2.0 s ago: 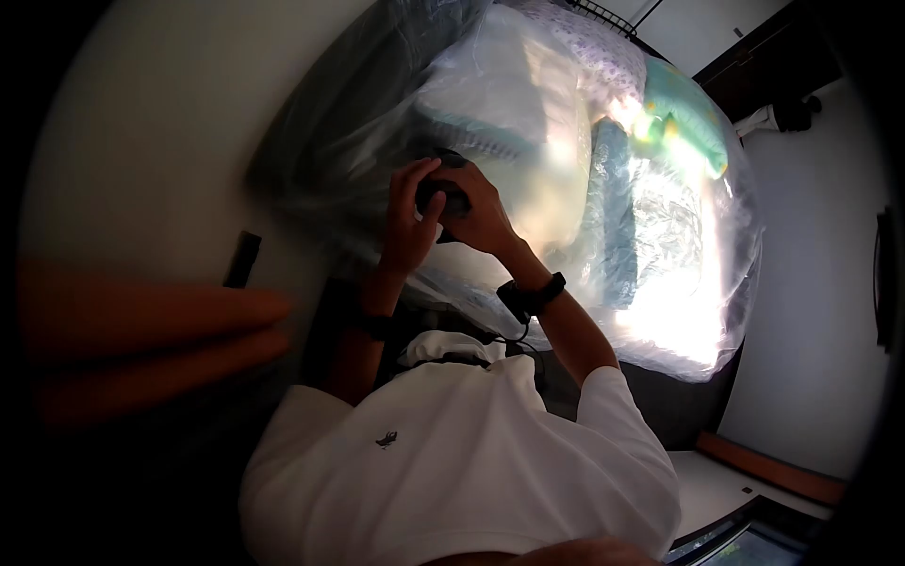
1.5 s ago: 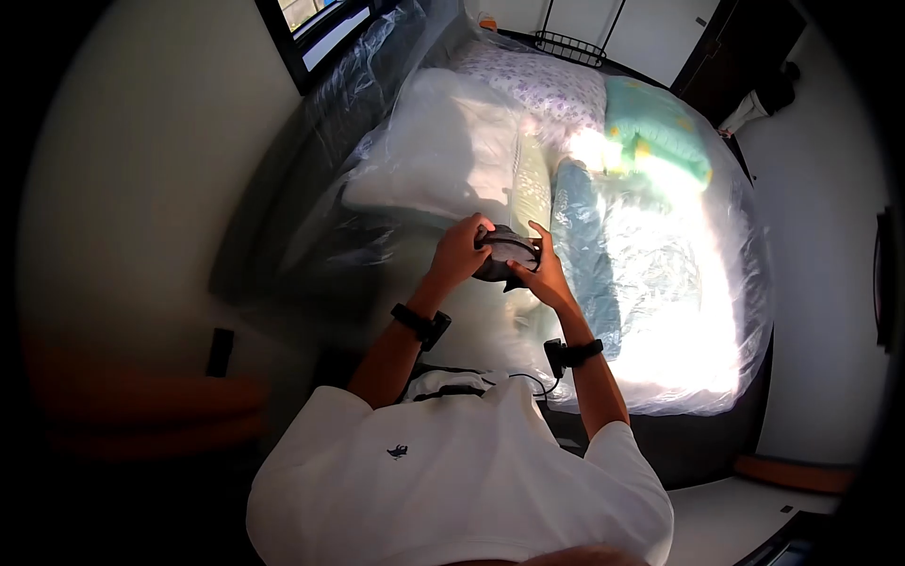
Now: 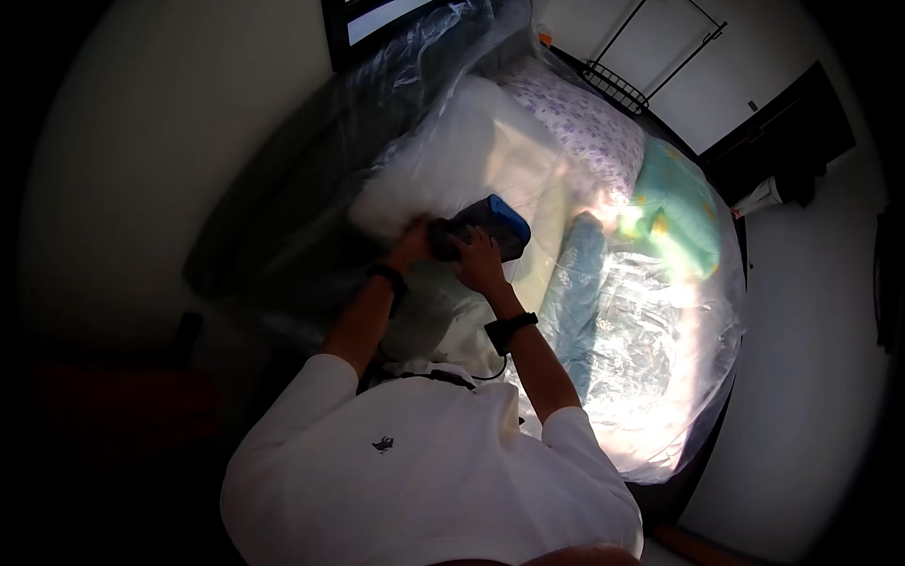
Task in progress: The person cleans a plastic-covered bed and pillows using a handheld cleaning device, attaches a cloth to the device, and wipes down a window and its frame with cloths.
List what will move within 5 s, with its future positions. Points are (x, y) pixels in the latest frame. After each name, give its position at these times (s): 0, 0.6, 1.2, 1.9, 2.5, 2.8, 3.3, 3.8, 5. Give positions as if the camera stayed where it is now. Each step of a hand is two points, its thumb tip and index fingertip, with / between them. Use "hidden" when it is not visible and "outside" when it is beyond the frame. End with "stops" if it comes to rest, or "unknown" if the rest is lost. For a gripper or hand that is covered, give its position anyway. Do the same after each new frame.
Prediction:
gray and blue cleaning cloth: (484, 229) (492, 253) (504, 277) (474, 238) (378, 214) (401, 200) (434, 236) (383, 220) (399, 246)
left hand: (443, 247)/(437, 224) (441, 248)/(432, 225) (487, 284)/(493, 228) (472, 247)/(485, 223) (364, 216)/(351, 204) (400, 204)/(404, 183) (432, 241)/(428, 219) (378, 227)/(365, 214) (393, 247)/(370, 224)
right hand: (460, 258)/(455, 229) (494, 273)/(478, 244) (512, 280)/(518, 236) (454, 264)/(463, 249) (451, 262)/(464, 256) (450, 256)/(465, 249) (450, 257)/(459, 250) (445, 259)/(460, 255) (423, 258)/(432, 253)

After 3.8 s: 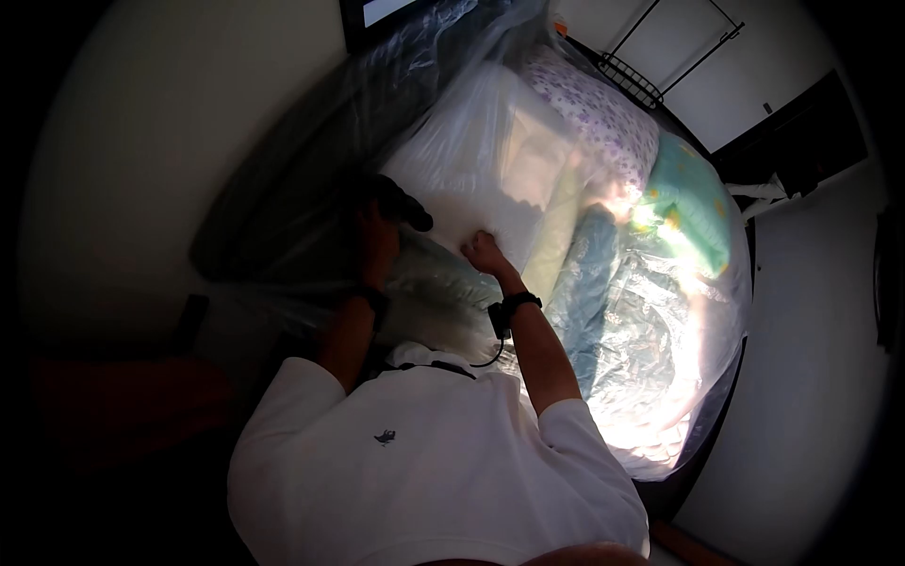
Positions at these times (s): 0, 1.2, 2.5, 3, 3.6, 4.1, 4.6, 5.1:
gray and blue cleaning cloth: (396, 202) (411, 229) (457, 249) (570, 261) (544, 246) (505, 253) (542, 278) (577, 284)
left hand: (391, 209)/(377, 195) (405, 230)/(382, 206) (419, 247)/(421, 206) (465, 236)/(471, 190) (460, 229)/(457, 183) (431, 222)/(420, 177) (446, 229)/(438, 179) (553, 283)/(552, 263)
right hand: (458, 244)/(473, 240) (435, 242)/(444, 237) (449, 274)/(453, 242) (545, 271)/(560, 248) (516, 263)/(533, 231) (486, 263)/(520, 234) (542, 267)/(547, 272) (569, 296)/(582, 279)

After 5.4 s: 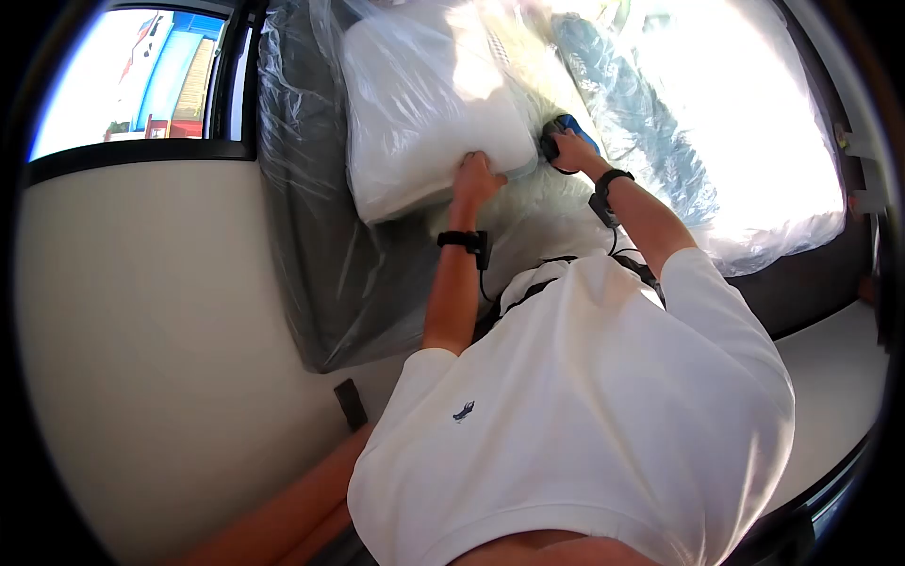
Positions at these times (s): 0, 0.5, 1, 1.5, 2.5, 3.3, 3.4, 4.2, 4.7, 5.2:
gray and blue cleaning cloth: (564, 141) (619, 146) (576, 171) (515, 219) (556, 155) (506, 220) (509, 210) (486, 125) (495, 110) (491, 114)
left hand: (504, 176)/(486, 160) (496, 150)/(491, 143) (551, 208)/(545, 198) (506, 233)/(509, 221) (496, 168)/(494, 161) (500, 212)/(498, 206) (503, 196)/(502, 186) (327, 258)/(284, 289) (401, 227)/(381, 233) (317, 240)/(339, 203)
right hand: (548, 157)/(546, 131) (602, 152)/(600, 137) (562, 179)/(572, 151) (506, 238)/(505, 218) (547, 162)/(542, 151) (524, 202)/(513, 177) (527, 204)/(504, 173) (481, 146)/(456, 126) (483, 130)/(464, 108) (481, 137)/(460, 112)

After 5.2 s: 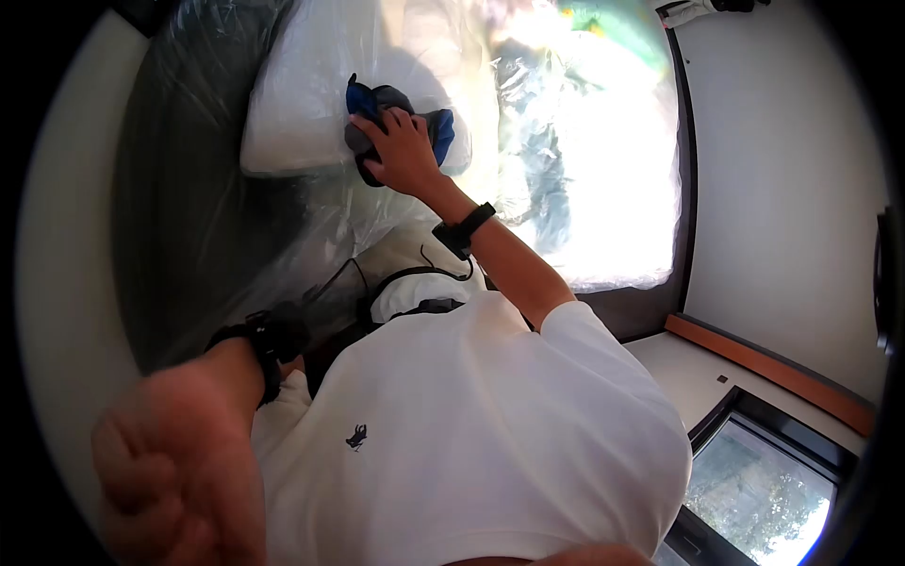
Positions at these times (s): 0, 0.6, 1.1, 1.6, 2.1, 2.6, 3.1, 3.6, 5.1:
gray and blue cleaning cloth: (396, 129) (441, 133) (432, 93) (435, 102) (475, 167) (518, 186) (582, 223) (555, 201) (620, 232)
left hand: outside/(199, 532) (341, 124)/(314, 100) (326, 108)/(302, 88) (308, 118)/(285, 97) (377, 120)/(368, 97) (499, 194)/(494, 175) (536, 209)/(538, 188) (526, 221)/(527, 201) (782, 257)/(798, 235)
right hand: (368, 152)/(358, 110) (413, 154)/(427, 107) (404, 109)/(416, 64) (420, 127)/(426, 80) (468, 165)/(483, 132) (518, 202)/(518, 177) (578, 225)/(583, 202) (554, 207)/(547, 189) (623, 236)/(621, 216)

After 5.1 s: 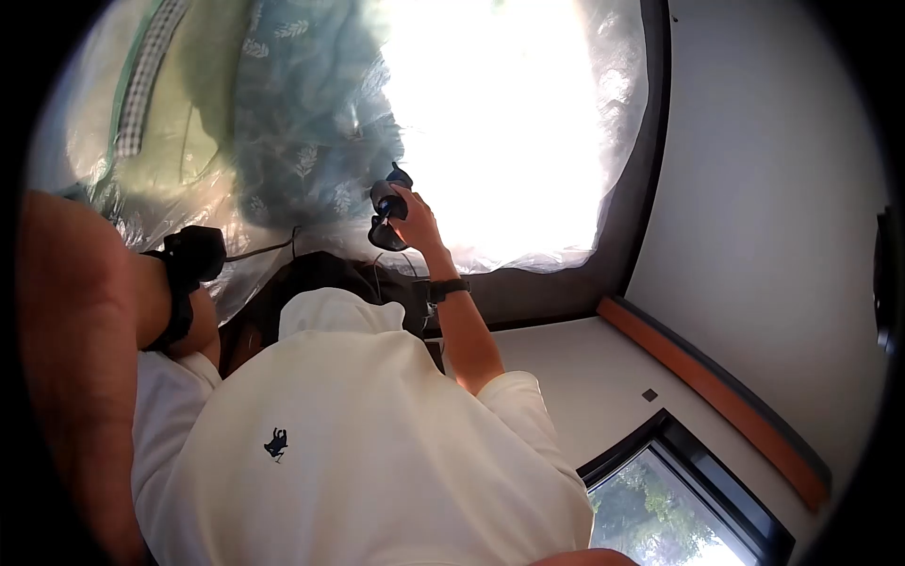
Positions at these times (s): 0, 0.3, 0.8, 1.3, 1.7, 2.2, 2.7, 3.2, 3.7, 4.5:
gray and blue cleaning cloth: (392, 209) (389, 192) (444, 204) (312, 112) (385, 130) (512, 80) (445, 86) (478, 121) (375, 154) (301, 117)
right hand: (399, 217)/(400, 184) (389, 219)/(386, 183) (454, 211)/(453, 173) (307, 144)/(299, 133) (382, 133)/(372, 124) (490, 78)/(516, 60) (451, 115)/(453, 87) (469, 140)/(472, 113) (398, 130)/(389, 116) (307, 123)/(298, 112)

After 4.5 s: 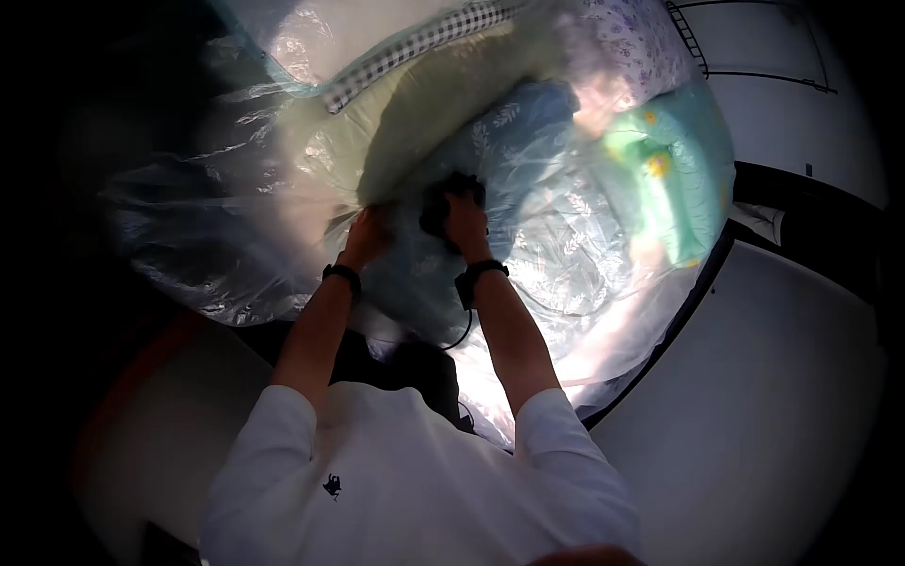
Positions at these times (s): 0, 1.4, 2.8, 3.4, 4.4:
gray and blue cleaning cloth: (452, 207) (509, 363) (538, 318) (501, 270) (444, 300)
left hand: (388, 230)/(393, 196) (444, 292)/(448, 260) (537, 317)/(534, 293) (509, 280)/(515, 254) (410, 298)/(411, 266)
right hand: (454, 218)/(454, 199) (503, 367)/(510, 368) (544, 308)/(557, 292) (511, 276)/(524, 257) (449, 290)/(449, 268)

